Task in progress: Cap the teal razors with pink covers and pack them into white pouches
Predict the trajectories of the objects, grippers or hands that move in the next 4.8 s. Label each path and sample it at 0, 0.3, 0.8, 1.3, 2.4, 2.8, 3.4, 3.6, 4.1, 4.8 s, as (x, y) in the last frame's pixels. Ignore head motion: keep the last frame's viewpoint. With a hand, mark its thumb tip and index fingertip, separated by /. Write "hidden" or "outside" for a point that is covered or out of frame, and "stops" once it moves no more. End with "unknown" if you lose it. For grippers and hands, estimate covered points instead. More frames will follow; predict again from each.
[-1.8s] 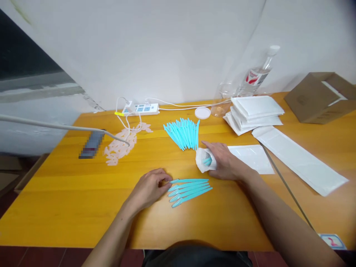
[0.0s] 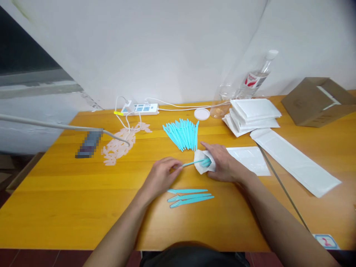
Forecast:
white pouch: (235, 160) (233, 160) (233, 161) (234, 159) (233, 161) (233, 161) (206, 153) (202, 150) (212, 140) (254, 107)
capped teal razor: (188, 191) (188, 191) (175, 173) hidden hidden hidden hidden hidden hidden hidden
capped teal razor: (192, 201) (192, 201) (192, 201) (192, 201) (194, 203) (187, 169) hidden hidden hidden hidden
left hand: (183, 167)/(185, 168) (183, 181)/(187, 176) (159, 179)/(160, 181) (185, 186)/(188, 183) (181, 204)/(182, 196) (171, 179)/(176, 177) (217, 172)/(199, 137) (217, 171)/(199, 123) (216, 159)/(228, 130) (187, 184)/(193, 172)
right hand: (209, 170)/(201, 144) (209, 171)/(198, 146) (210, 170)/(199, 144) (209, 170)/(199, 146) (210, 172)/(198, 146) (208, 173)/(198, 146) (196, 172)/(226, 115) (186, 179)/(251, 115) (232, 154)/(231, 126) (268, 118)/(271, 102)

